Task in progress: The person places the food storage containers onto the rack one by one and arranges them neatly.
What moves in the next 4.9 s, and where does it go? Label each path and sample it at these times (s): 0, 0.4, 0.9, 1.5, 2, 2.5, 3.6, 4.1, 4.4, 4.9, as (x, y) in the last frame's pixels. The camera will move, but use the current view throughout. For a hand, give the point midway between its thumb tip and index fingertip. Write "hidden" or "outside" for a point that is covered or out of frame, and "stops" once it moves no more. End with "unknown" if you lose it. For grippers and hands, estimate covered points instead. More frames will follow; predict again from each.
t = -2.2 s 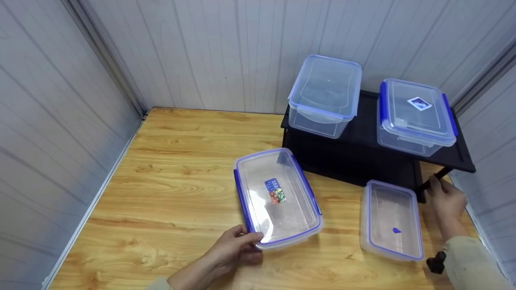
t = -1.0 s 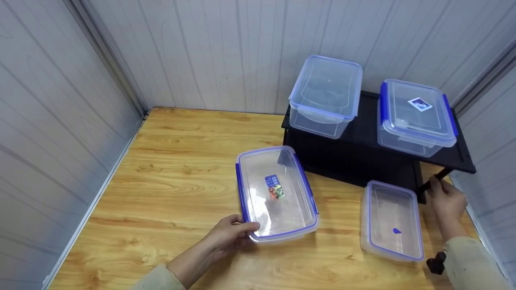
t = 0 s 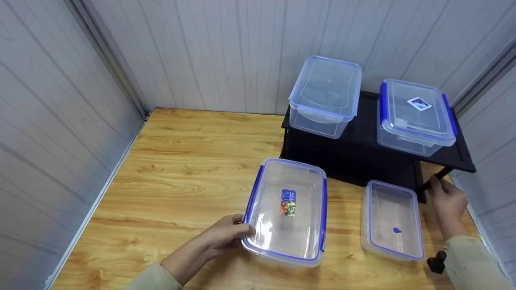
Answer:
clear container with blue clips and colorful label: (286, 212) (302, 197) (320, 184) (324, 171) (325, 165) (325, 158) (322, 154) stops
left hand: (252, 228) (266, 212) (284, 196) (291, 176) (295, 168) (294, 158) (292, 152) (293, 147) (292, 147) (286, 150)

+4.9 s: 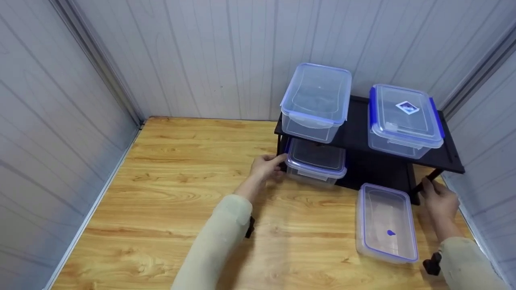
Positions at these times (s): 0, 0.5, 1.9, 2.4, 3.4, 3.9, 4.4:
left hand: (280, 155) (274, 149) (280, 134) stops
right hand: (423, 177) (423, 177) (419, 218) (417, 237) (408, 247) (409, 245) (409, 241)

